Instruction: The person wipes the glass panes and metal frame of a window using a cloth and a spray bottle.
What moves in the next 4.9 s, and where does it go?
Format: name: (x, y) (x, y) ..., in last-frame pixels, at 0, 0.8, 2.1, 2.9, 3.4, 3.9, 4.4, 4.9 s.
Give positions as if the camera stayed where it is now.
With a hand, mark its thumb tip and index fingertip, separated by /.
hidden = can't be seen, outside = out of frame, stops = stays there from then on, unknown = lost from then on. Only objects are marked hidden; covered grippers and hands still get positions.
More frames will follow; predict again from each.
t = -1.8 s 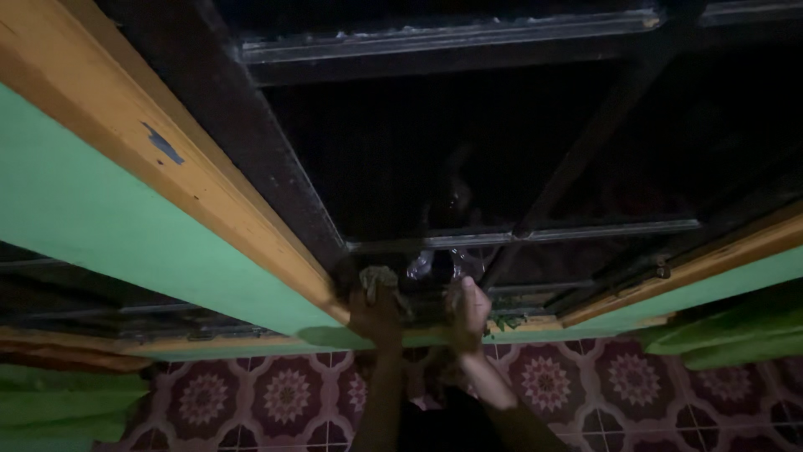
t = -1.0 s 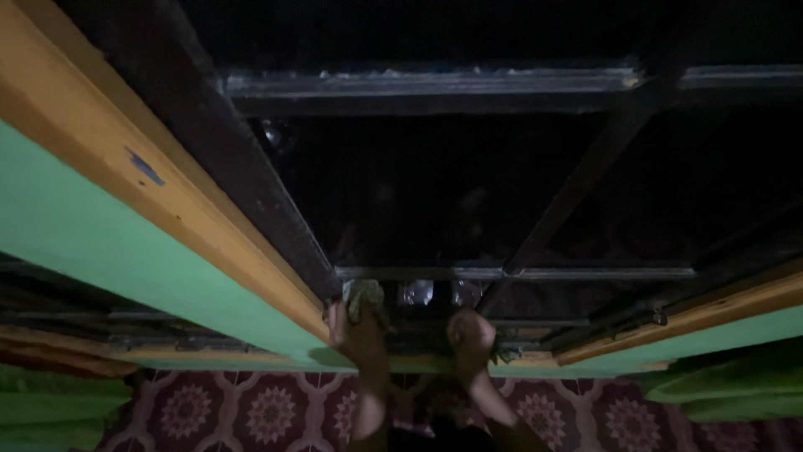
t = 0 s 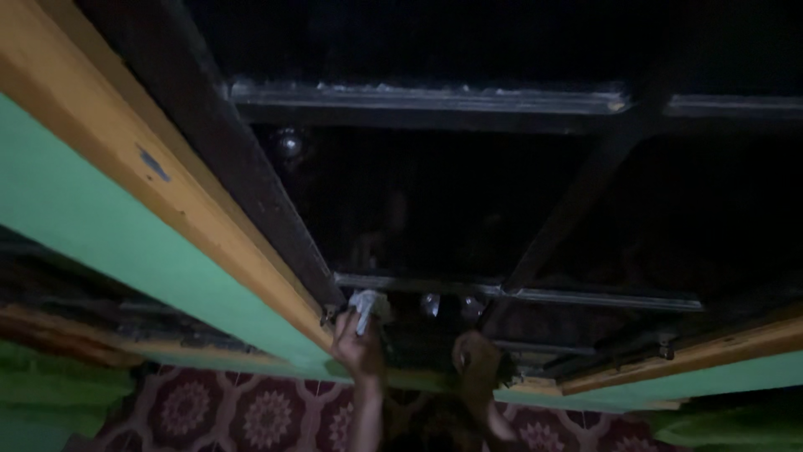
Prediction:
small clear spray bottle: (463, 355) (444, 352) (440, 354) (438, 353) (434, 361) (446, 351) (443, 358) (452, 352)
right hand: (473, 336)/(456, 351) (457, 337)/(449, 361) (461, 339)/(439, 358) (457, 338)/(434, 356) (456, 343)/(427, 359) (471, 334)/(441, 345) (470, 340)/(441, 353) (467, 331)/(450, 353)

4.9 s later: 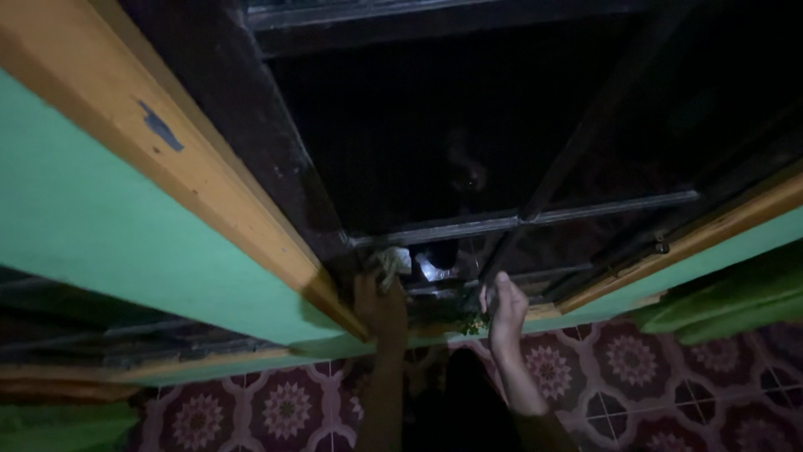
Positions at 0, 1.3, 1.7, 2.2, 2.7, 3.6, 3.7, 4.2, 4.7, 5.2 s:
striped white cloth: (393, 262) (392, 277) (395, 259) (420, 269) (459, 250) (456, 247) (458, 243) (475, 235) (466, 240) (467, 247)
small clear spray bottle: (491, 299) (465, 287) (476, 292) (483, 303) (504, 294) (518, 287) (518, 285) (524, 288) (517, 296) (509, 292)
left hand: (389, 273)/(383, 268) (390, 283)/(385, 280) (396, 274)/(387, 264) (408, 275)/(411, 264) (447, 261)/(450, 255) (444, 253)/(441, 250) (443, 249)/(444, 243) (463, 249)/(464, 236) (453, 242)/(462, 234) (449, 251)/(456, 242)
right hand: (503, 275)/(488, 300) (475, 262)/(470, 287) (487, 273)/(476, 297) (495, 283)/(486, 301) (519, 276)/(501, 296) (536, 266)/(520, 290) (536, 265)/(517, 289) (544, 267)/(524, 291) (541, 277)/(515, 291) (531, 272)/(508, 289)

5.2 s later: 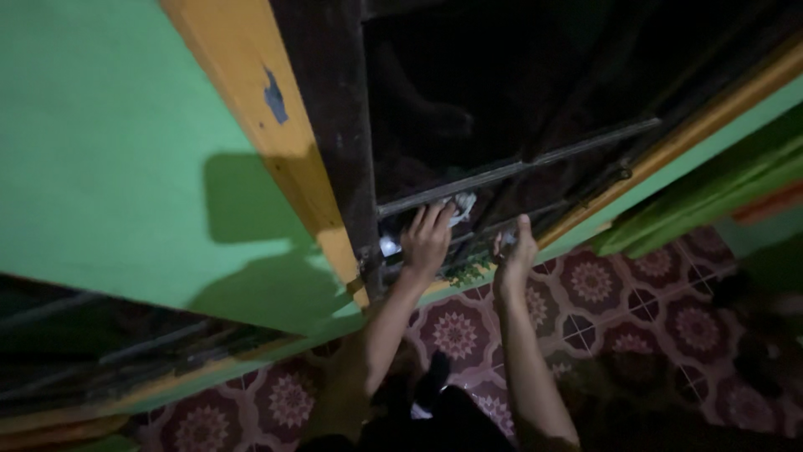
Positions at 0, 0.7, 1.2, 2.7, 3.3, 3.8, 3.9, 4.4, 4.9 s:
striped white cloth: (460, 207) (458, 213) (510, 189) (480, 210) (445, 222) (415, 223) (414, 213) (394, 186) (387, 182)
small clear spray bottle: (508, 241) (519, 248) (532, 241) (539, 245) (496, 258) (478, 273) (476, 265) (459, 232) (452, 222)
left hand: (444, 215)/(449, 205) (447, 224)/(453, 209) (494, 195)/(500, 185) (472, 215)/(471, 207) (439, 235)/(430, 223) (404, 230)/(400, 220) (401, 225)/(397, 213) (383, 195)/(376, 190) (381, 192)/(374, 188)
right hand: (526, 218)/(506, 239) (542, 225)/(520, 240) (552, 217)/(530, 239) (560, 229)/(537, 244) (518, 242)/(494, 256) (500, 255)/(475, 266) (497, 249)/(475, 258) (478, 209)/(455, 233) (472, 198)/(447, 219)

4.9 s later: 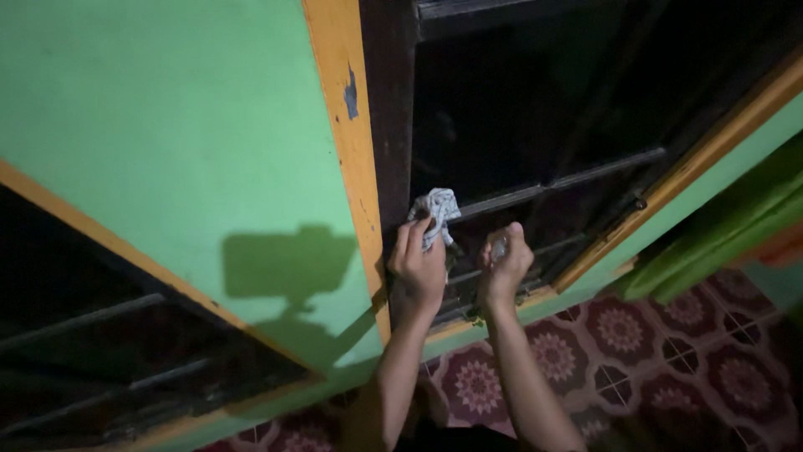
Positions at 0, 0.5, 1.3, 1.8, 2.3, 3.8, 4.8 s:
striped white cloth: (438, 210) (480, 172) (435, 208) (452, 189) (540, 168) (448, 184) (468, 181)
small clear spray bottle: (499, 249) (517, 250) (517, 255) (528, 251) (584, 258) (510, 209) (558, 223)
left hand: (432, 220)/(426, 215) (473, 188)/(472, 175) (429, 218)/(425, 221) (442, 205)/(442, 196) (525, 182)/(534, 169) (431, 208)/(435, 196) (454, 187)/(453, 178)
right hand: (519, 225)/(494, 246) (540, 229)/(509, 247) (538, 239)/(510, 255) (552, 235)/(517, 253) (612, 244)/(587, 246) (533, 188)/(509, 215) (587, 202)/(554, 216)

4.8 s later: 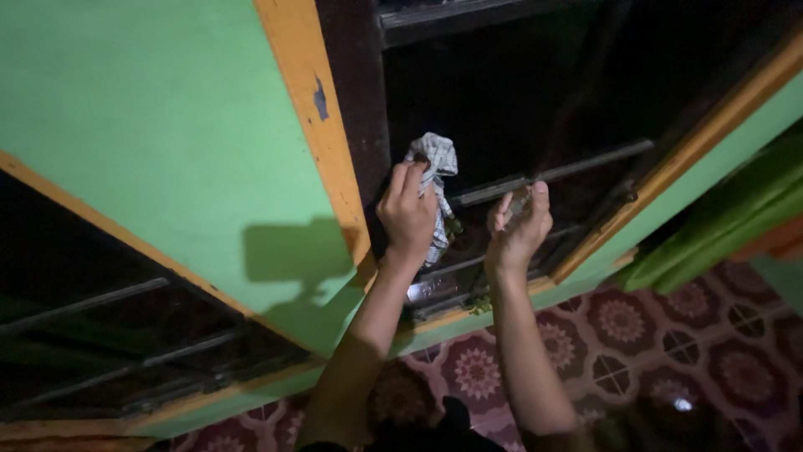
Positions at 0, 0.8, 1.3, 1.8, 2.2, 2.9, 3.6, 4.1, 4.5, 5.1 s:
striped white cloth: (435, 167) (533, 149) (491, 178) (444, 173) (446, 167) (534, 149) (534, 147) (583, 104) (542, 167) (563, 142)
small clear spray bottle: (518, 206) (589, 202) (569, 177) (525, 199) (544, 207) (599, 212) (615, 206) (625, 198) (592, 208) (609, 194)
left hand: (422, 172)/(422, 164) (518, 172)/(525, 152) (476, 192)/(481, 176) (427, 177)/(428, 168) (435, 171)/(434, 162) (518, 167)/(525, 146) (518, 165)/(525, 144) (558, 125)/(571, 98) (523, 186)/(531, 165) (541, 158)/(551, 135)
right hand: (545, 186)/(516, 200) (619, 179)/(582, 201) (596, 159)/(562, 185) (543, 174)/(520, 198) (568, 184)/(533, 211) (631, 192)/(597, 207) (645, 188)/(601, 207) (659, 182)/(609, 204) (620, 189)/(584, 208) (641, 173)/(598, 196)

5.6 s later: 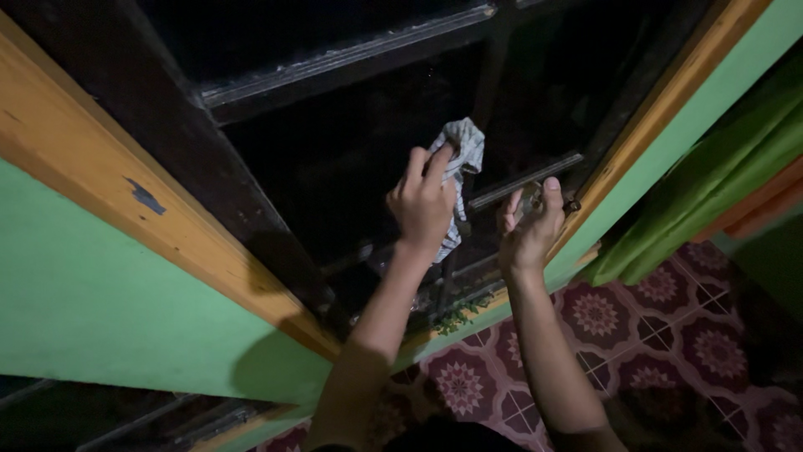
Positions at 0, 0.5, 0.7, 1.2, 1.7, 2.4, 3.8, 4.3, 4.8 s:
striped white cloth: (460, 152) (442, 169) (450, 143) (457, 96) (412, 168) (366, 229) (178, 435) outside (133, 425)
small clear spray bottle: (529, 202) (523, 204) (524, 199) (530, 202) (514, 203) (454, 236) (295, 380) (269, 398) (235, 386)
left hand: (439, 171)/(445, 149) (423, 184)/(428, 163) (431, 160)/(435, 141) (435, 119)/(438, 92) (396, 187)/(395, 164) (353, 245)/(349, 228) outside outside (112, 439)/(87, 428)
right hand: (555, 182)/(519, 205) (544, 180)/(513, 205) (548, 178)/(512, 205) (554, 178)/(514, 205) (537, 180)/(506, 205) (466, 210)/(447, 241) (292, 350)/(288, 381) (261, 371)/(264, 401) (232, 351)/(232, 391)

